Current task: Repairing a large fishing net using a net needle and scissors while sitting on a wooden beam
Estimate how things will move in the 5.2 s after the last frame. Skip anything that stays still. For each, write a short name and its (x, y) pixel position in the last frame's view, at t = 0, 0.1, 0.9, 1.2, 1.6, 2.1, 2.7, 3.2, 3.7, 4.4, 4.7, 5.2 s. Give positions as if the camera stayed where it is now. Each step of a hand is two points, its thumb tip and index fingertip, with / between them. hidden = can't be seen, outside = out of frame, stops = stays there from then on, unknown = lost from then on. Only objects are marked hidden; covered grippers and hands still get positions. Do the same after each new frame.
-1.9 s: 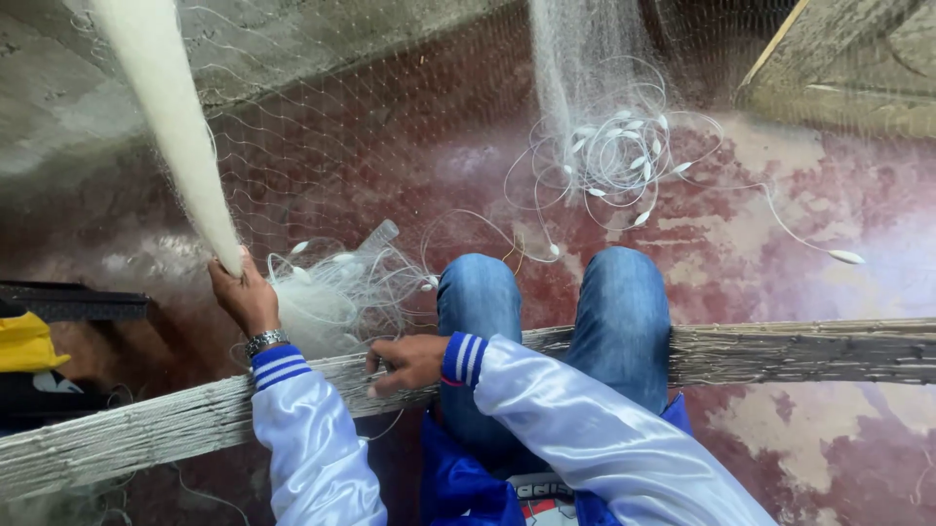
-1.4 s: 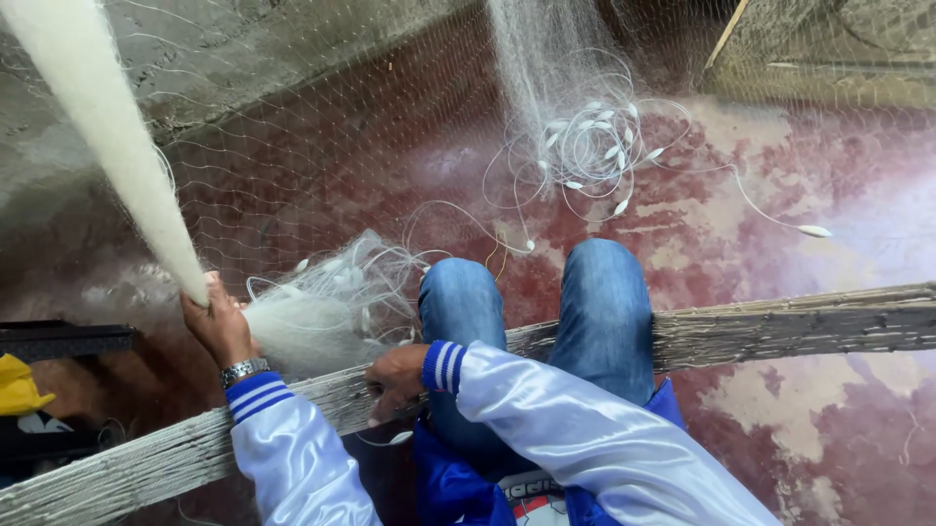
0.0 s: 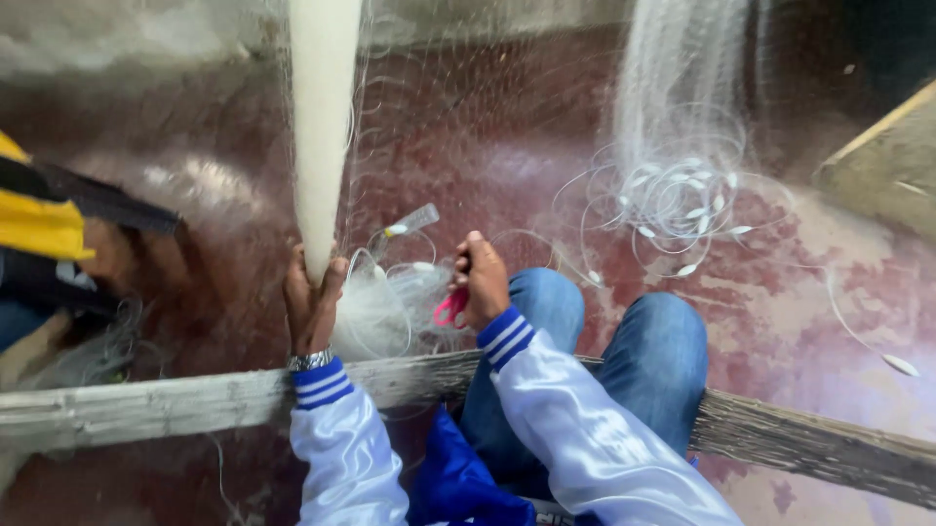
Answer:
white nylon fishing net: (317, 205) (312, 206) (366, 209) (312, 213) (334, 208) (319, 209) (349, 214) (308, 219) (338, 207) (345, 206) (325, 210) (335, 207)
pink-handled scissors: (453, 301) (465, 310) (459, 377) (451, 334) (449, 335) (446, 337) (452, 329) (456, 323) (457, 338) (458, 361) (459, 371) (492, 371)
left hand: (344, 260)/(328, 248) (330, 250)/(304, 241) (376, 252)/(389, 262) (342, 254)/(338, 259) (359, 255)/(371, 264) (341, 266)/(349, 262) (370, 259)/(389, 255) (347, 276)/(355, 276) (362, 265)/(375, 272) (385, 264)/(397, 268) (343, 265)/(363, 271) (366, 262)/(376, 277)
right hand: (472, 234)/(460, 250) (485, 242)/(473, 256) (399, 334)/(381, 309) (446, 261)/(435, 236) (396, 333)/(383, 289) (431, 287)/(423, 248) (399, 367)/(377, 329) (452, 268)/(468, 226) (395, 369)/(374, 330) (394, 375)/(373, 330) (408, 348)/(379, 317) (407, 341)/(386, 290)

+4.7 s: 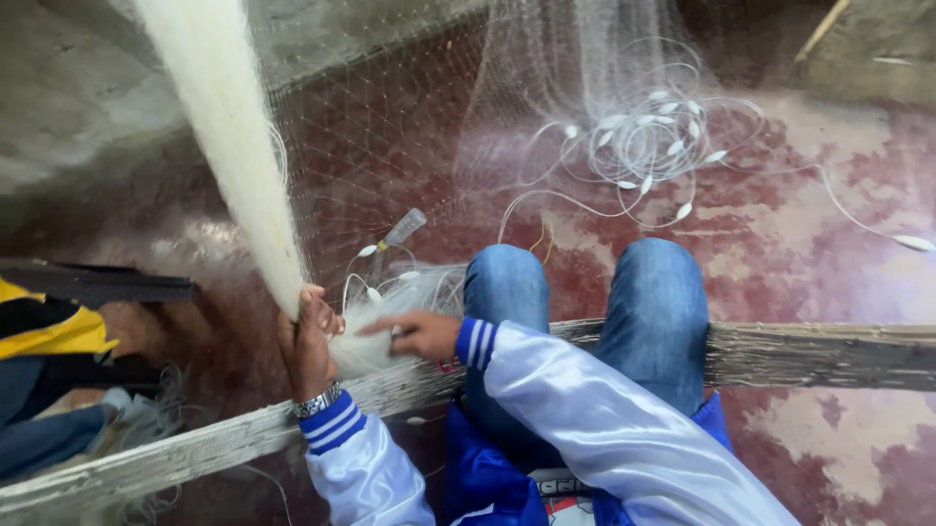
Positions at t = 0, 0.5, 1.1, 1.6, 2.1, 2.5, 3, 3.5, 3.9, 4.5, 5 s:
white nylon fishing net: (272, 245) (283, 240) (281, 255) (210, 302) (275, 319) (324, 308) (282, 327) (279, 291) (268, 322) (282, 284) (284, 307)
pink-handled scissors: (445, 362) (469, 355) (507, 344) (649, 392) (474, 351) (498, 335) (530, 314) (470, 412) (484, 354) hidden hidden
left hand: (302, 292)/(326, 292) (323, 284)/(339, 295) (329, 280)/(319, 287) (239, 321)/(270, 335) (292, 371)/(312, 362) (346, 331)/(364, 334) (314, 358)/(325, 352) (312, 337)/(334, 314) (312, 378)/(322, 359) (313, 337)/(328, 332) (321, 366)/(327, 331)
right hand: (390, 352)/(357, 331) (390, 346)/(359, 303) (506, 296)/(482, 245) (700, 322)/(677, 290) (431, 311)/(415, 264) (412, 463)/(382, 409) (530, 256)/(525, 230) (396, 450)/(362, 401) (465, 300)/(454, 269) (413, 434)/(372, 378) (433, 361)/(412, 318)

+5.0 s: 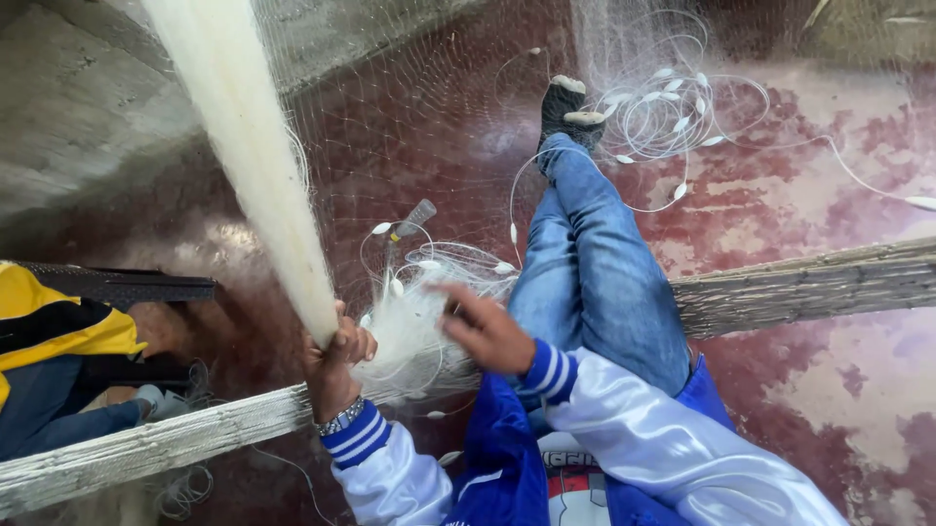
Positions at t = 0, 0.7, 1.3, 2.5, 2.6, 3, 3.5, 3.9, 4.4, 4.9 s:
white nylon fishing net: (304, 278) (322, 262) (307, 272) (385, 192) (393, 186) (377, 51) outside (312, 3) outside outside
pink-handled scissors: hidden (504, 372) (506, 374) (487, 268) (492, 263) (490, 231) (571, 170) (668, 96) (618, 74) (561, 48)
left hand: (341, 333)/(346, 301) (349, 314)/(367, 311) (337, 316)/(349, 314) (380, 292)/(368, 249) (315, 241)/(322, 210) outside outside outside outside outside
right hand: (447, 326)/(426, 285) (441, 418)/(397, 373) (438, 410)/(396, 355) (389, 280)/(409, 280) (400, 275)/(419, 276) (395, 251)/(418, 248) (472, 21)/outside (566, 82)/(551, 35) (607, 38)/outside outside

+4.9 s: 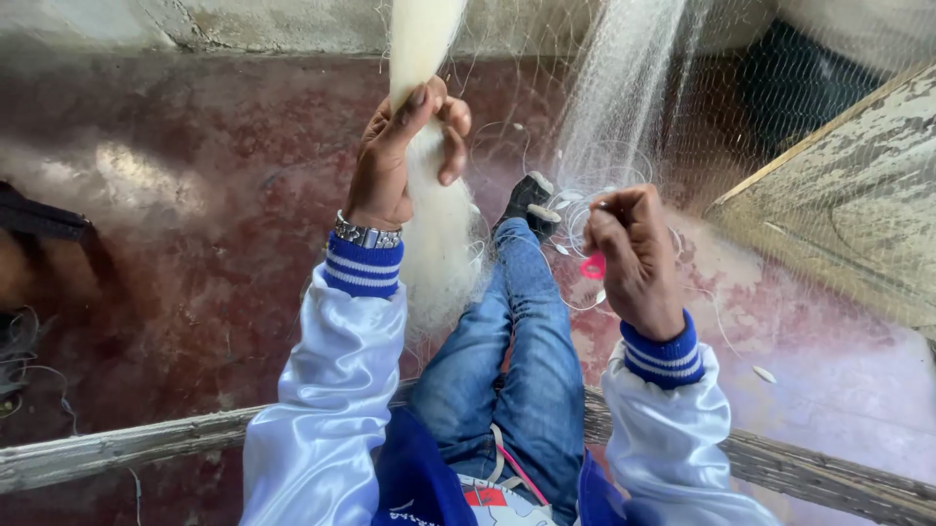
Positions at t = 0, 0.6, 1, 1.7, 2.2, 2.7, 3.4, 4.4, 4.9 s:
white nylon fishing net: (424, 146) (444, 157) (447, 163) (445, 170) (452, 170) (453, 168) (439, 166) (430, 140) (425, 139)
pink-handled scissors: (594, 260) (580, 169) (572, 172) (570, 174) (566, 202) (569, 208) (564, 220) hidden hidden
left hand: (428, 91)/(433, 115) (465, 108)/(516, 117) (472, 108)/(484, 142) (469, 112)/(504, 142) (480, 117)/(515, 141) (481, 119)/(514, 145) (464, 113)/(474, 136) (426, 87)/(433, 124) (421, 90)/(429, 126)
right hand: (602, 213)/(600, 213) (564, 159)/(558, 146) (544, 159)/(547, 151) (542, 161)/(543, 154) (539, 169)/(543, 160) (542, 171)/(540, 164) (535, 164)/(516, 108) (531, 246)/(511, 193) (525, 248)/(505, 195)

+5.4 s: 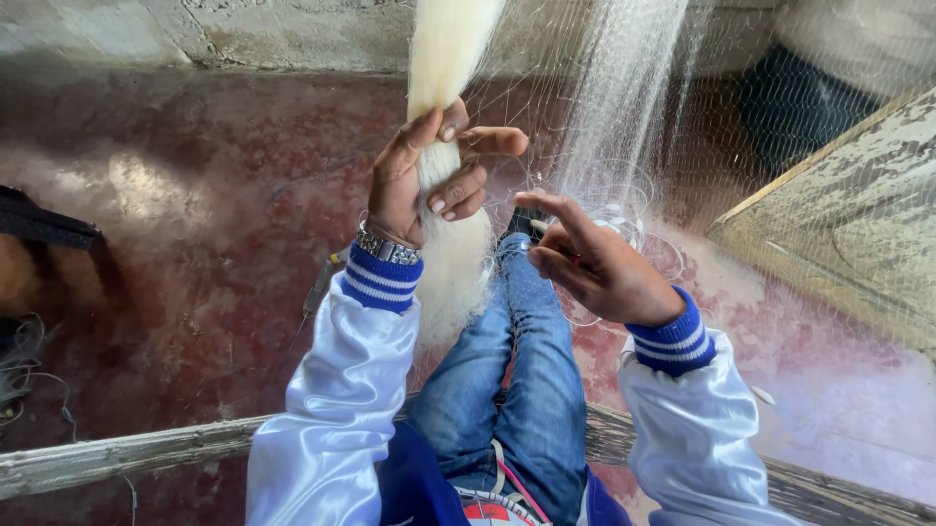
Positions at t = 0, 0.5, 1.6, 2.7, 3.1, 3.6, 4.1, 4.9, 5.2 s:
white nylon fishing net: (439, 161) (450, 173) (452, 162) (468, 180) (468, 179) (374, 143) (363, 139) (434, 150) (436, 145)
pink-handled scissors: hidden (582, 201) (562, 191) (517, 155) (513, 149) hidden hidden hidden hidden
left hand: (438, 108)/(442, 145) (450, 122)/(452, 153) (453, 114)/(466, 142) (487, 138)/(498, 141) (490, 139)/(495, 141) (375, 83)/(392, 102) (372, 78)/(380, 92) (426, 74)/(430, 105) (438, 83)/(442, 106)
right hand: (534, 257)/(514, 203) (543, 192)/(553, 178) (559, 173)/(566, 163) (512, 159)/(519, 166) (514, 156)/(518, 161) (465, 197)/(452, 173) (531, 220)/(525, 197) (579, 231)/(580, 209) (575, 233)/(576, 209)

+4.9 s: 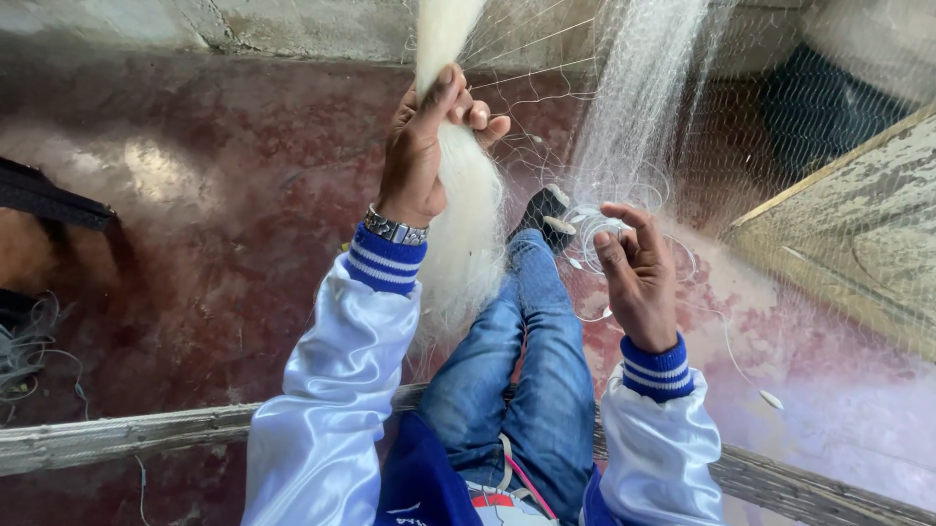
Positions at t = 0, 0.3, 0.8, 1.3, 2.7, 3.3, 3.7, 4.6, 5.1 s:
white nylon fishing net: (456, 149) (459, 144) (468, 174) (427, 197) (412, 190) (407, 157) (434, 136) stops
pink-handled scissors: hidden hidden (619, 302) (578, 502) (509, 485) stops
pink net needle: (532, 489) (532, 489) (532, 489) hidden (484, 504) (547, 227) (562, 133) (510, 150) (501, 152)
left hand: (452, 71)/(454, 103) (464, 80)/(467, 105) (506, 129)/(500, 118) (421, 85)/(432, 92) (407, 91)/(419, 99) (400, 82)/(405, 117) (473, 134)/(456, 140) (494, 127)/(473, 126) (493, 128)/(476, 117)
right hand: (600, 237)/(602, 214) (596, 239)/(597, 214) (637, 249)/(663, 204) (508, 476)/(517, 471) (487, 478)/(480, 477) (572, 218)/(553, 187) (580, 130)/(559, 101) (571, 215)/(550, 223) (597, 261)/(576, 265)

